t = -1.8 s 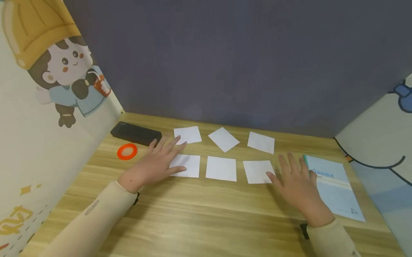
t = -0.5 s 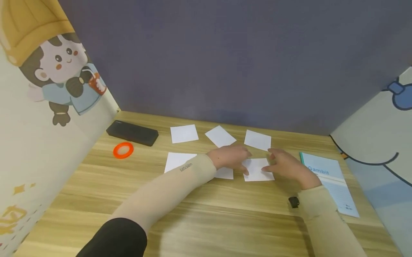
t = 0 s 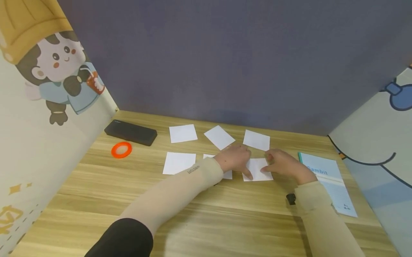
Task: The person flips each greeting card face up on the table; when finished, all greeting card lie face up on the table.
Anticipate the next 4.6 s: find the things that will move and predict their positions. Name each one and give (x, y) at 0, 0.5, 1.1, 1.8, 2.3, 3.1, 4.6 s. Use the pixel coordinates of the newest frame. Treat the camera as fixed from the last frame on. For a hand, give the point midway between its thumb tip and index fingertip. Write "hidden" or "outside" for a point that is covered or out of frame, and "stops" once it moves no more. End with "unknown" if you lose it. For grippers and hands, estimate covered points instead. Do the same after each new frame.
white greeting card with red blossoms: (257, 170) (258, 170) (257, 169) (257, 170) (259, 170) (259, 170) (260, 157)
left hand: (251, 171) (251, 169) (251, 169) (250, 169) (253, 169) (255, 168) (256, 149)
right hand: (266, 164) (265, 164) (265, 165) (266, 165) (267, 166) (270, 164) (277, 154)

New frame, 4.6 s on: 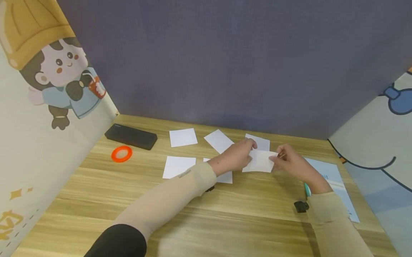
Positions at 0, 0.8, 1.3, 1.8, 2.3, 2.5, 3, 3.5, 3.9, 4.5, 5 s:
white greeting card with red blossoms: (259, 161) (260, 155) (263, 150) (265, 151) (264, 152) (263, 153) (262, 155) (264, 157) stops
left hand: (256, 152) (257, 150) (258, 152) (260, 154) (259, 158) (260, 160) (262, 165) (263, 168) (264, 170) (262, 169) (251, 149)
right hand: (276, 157) (278, 154) (277, 152) (276, 149) (274, 147) (273, 148) (272, 150) (273, 150) (273, 152) (274, 152) (277, 150)

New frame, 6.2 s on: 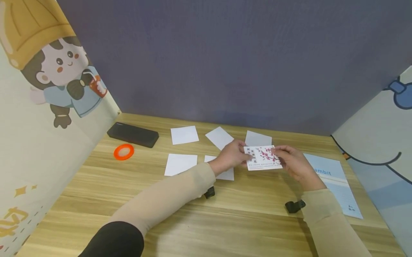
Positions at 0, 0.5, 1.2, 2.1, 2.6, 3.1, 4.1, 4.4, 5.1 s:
white greeting card with red blossoms: (263, 158) (262, 163) (259, 168) stops
left hand: (251, 152) (251, 156) (249, 164) (249, 159) (249, 160) (250, 160) (255, 151) (255, 146) (255, 138)
right hand: (274, 149) (273, 153) (273, 163) (273, 164) (273, 164) (273, 165) (274, 159) (274, 152) (275, 143)

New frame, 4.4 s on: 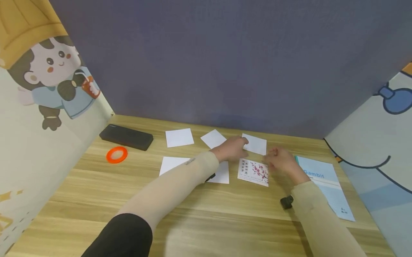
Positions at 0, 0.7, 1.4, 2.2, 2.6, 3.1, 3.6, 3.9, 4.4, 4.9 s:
left hand: (250, 149) (250, 141) stops
right hand: (269, 155) (270, 146) (267, 148) (267, 144) (267, 144) (267, 146) (269, 145) stops

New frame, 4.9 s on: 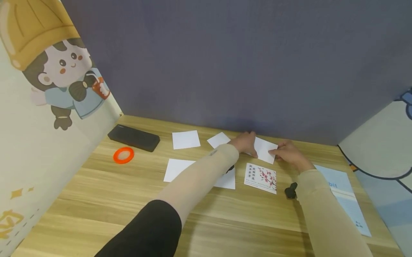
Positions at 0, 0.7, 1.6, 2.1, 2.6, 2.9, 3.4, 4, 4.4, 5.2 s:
white greeting card with red blossoms: (265, 150) (265, 146) (265, 144) (267, 142) (268, 141) (268, 139) (269, 138) (274, 144) (274, 147) (272, 150)
left hand: (259, 147) (258, 138) (257, 132) (259, 130) (262, 131) (262, 131) (264, 135) (265, 145) (264, 150) (261, 154)
right hand: (277, 148) (280, 144) (283, 142) (285, 141) (288, 138) (288, 140) (284, 141) (285, 141) (284, 143) (280, 147)

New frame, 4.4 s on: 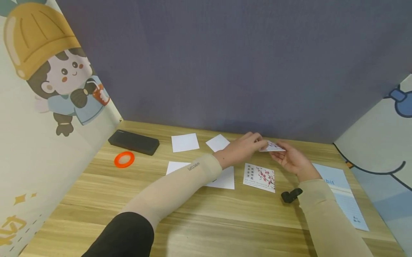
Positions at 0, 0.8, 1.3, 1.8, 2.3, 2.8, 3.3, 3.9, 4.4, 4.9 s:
white greeting card with red blossoms: (270, 146) (268, 150) (267, 148) (263, 146) (262, 145) (260, 146) (259, 149) stops
left hand: (261, 149) (258, 153) (257, 151) (248, 132) (250, 136) (250, 140) (247, 153) stops
right hand: (280, 143) (276, 147) (276, 147) (277, 145) (276, 144) (273, 144) (271, 145) (270, 148) stops

